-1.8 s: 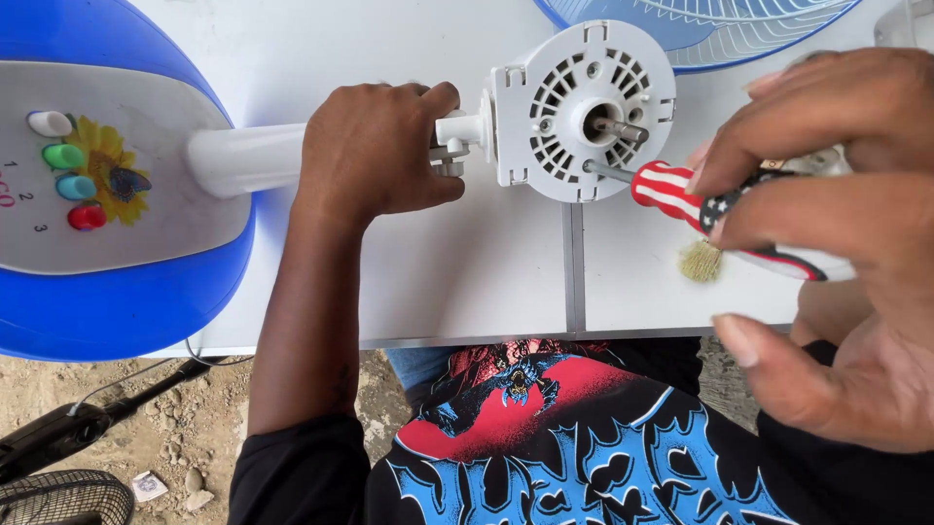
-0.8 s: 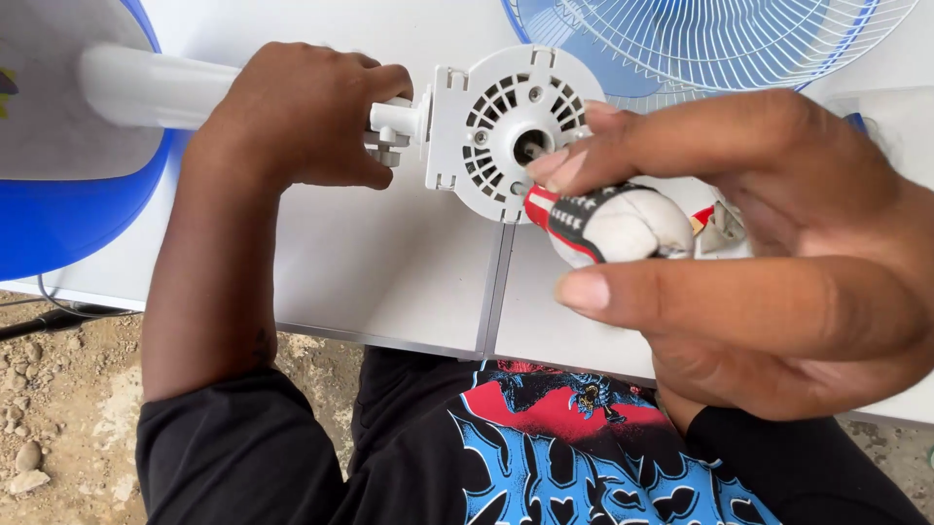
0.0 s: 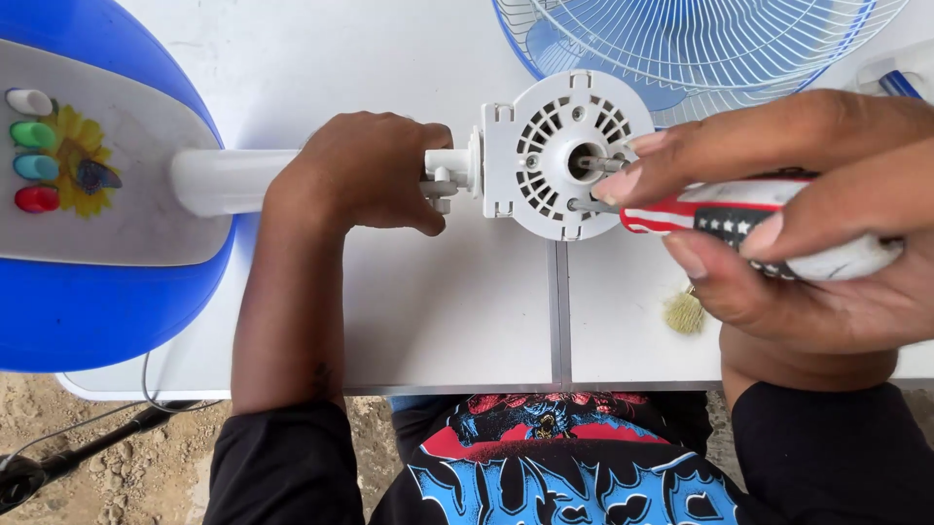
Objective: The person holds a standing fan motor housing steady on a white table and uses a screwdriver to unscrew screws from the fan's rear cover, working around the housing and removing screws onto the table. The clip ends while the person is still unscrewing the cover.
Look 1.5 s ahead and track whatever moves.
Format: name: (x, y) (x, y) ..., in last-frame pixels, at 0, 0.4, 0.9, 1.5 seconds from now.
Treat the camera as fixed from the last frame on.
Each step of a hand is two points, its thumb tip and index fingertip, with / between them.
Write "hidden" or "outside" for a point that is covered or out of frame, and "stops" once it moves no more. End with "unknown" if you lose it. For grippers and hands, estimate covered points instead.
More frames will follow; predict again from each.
stars-and-stripes screwdriver: (708, 220) (713, 237) (730, 194) (713, 194)
small metal screw: (574, 204) (558, 207) (565, 196) (556, 193)
right hand: (688, 250)/(763, 231) (725, 285)/(805, 189) (705, 261)/(808, 200) (741, 245)/(772, 111)

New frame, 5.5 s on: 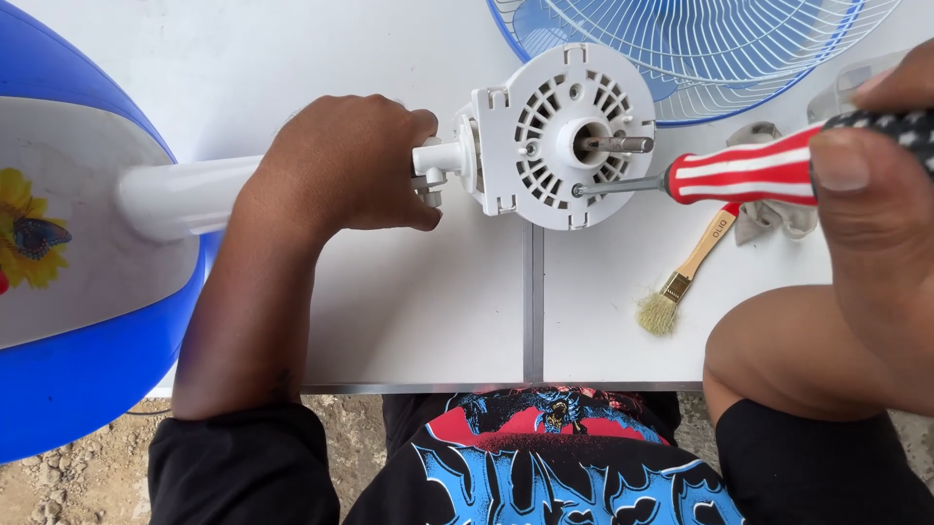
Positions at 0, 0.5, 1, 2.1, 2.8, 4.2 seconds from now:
white and blue fan body: (236, 193) (237, 193) (238, 195) (221, 221) (219, 215) (228, 232)
stars-and-stripes screwdriver: (759, 172) (763, 192) (767, 217) (750, 197) (761, 173) (616, 207)
small metal screw: (578, 191) (579, 194) (581, 198) (574, 171) (578, 167) (559, 173)
left hand: (420, 213)/(402, 179) (421, 214)/(409, 183) (420, 219)/(412, 184) (393, 191)/(377, 164) (393, 191)/(377, 162) (401, 211)/(399, 172)

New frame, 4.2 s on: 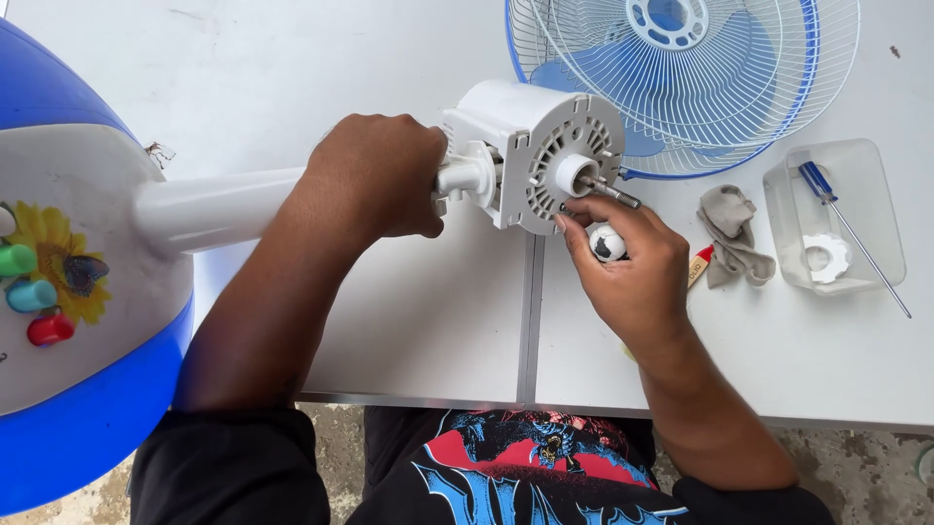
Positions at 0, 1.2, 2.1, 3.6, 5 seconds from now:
stars-and-stripes screwdriver: (607, 242) (721, 298) (695, 288) (712, 260) (660, 322)
right hand: (565, 215)/(574, 204) (876, 356)/(818, 344) (848, 355)/(792, 319) (802, 313)/(824, 269) (622, 312)/(653, 306)

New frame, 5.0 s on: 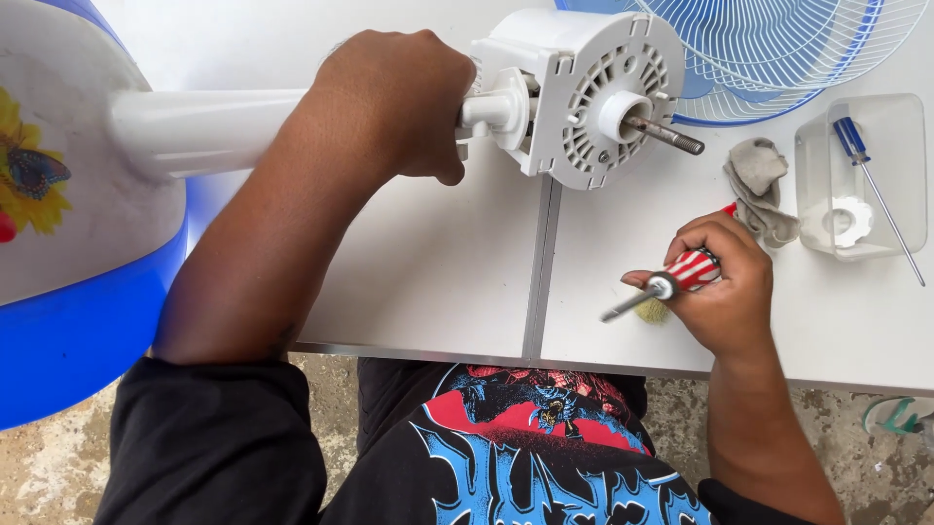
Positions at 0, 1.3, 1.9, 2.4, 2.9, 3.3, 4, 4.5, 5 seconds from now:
stars-and-stripes screwdriver: (680, 277) (648, 200) (549, 317) (645, 328) (618, 339) (635, 334) (923, 243) (833, 267) (660, 281)
small metal screw: (603, 156) (603, 156) (603, 156) (603, 156) (600, 249) (598, 319) hidden hidden hidden
right hand: (639, 266)/(674, 260) (606, 194)/(632, 177) (535, 285)/(545, 272) (611, 304)/(619, 287) (618, 333)/(600, 314) (602, 346)/(613, 314) (845, 223)/(863, 227) (784, 297)/(822, 247) (665, 320)/(692, 261)

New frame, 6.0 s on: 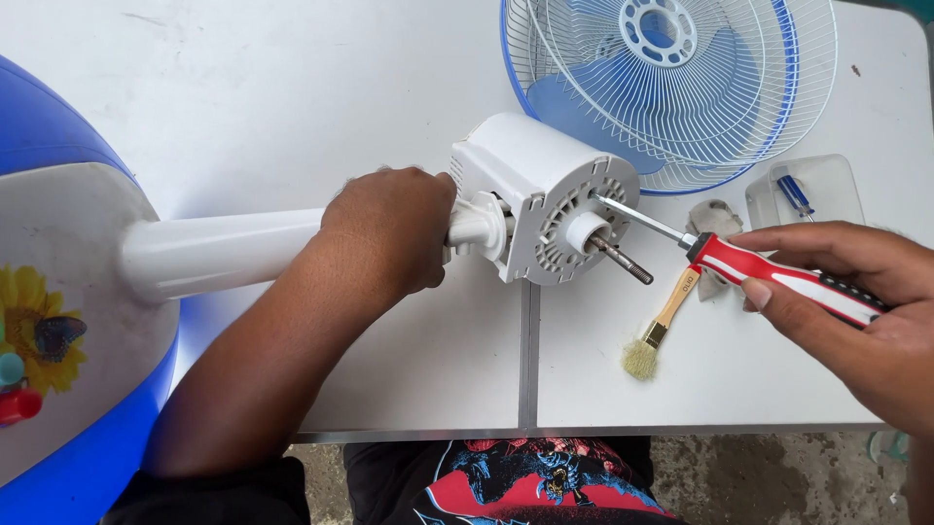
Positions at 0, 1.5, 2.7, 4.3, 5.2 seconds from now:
right hand: (756, 282)/(737, 241) (748, 270)/(766, 289) (737, 303)/(750, 254) (720, 362)/(807, 200) (753, 333)/(788, 193)

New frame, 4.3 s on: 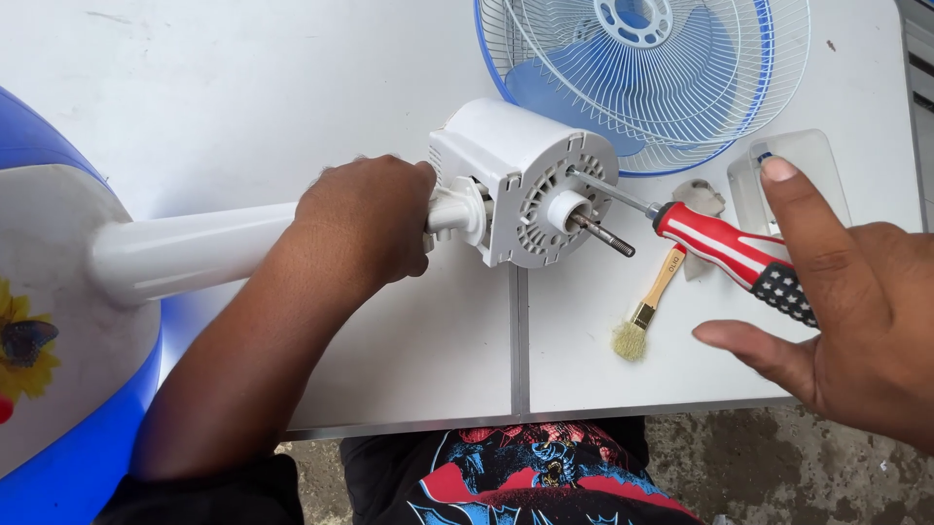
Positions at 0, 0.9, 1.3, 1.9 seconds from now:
right hand: (705, 337)/(782, 172) (735, 307)/(764, 165) unknown

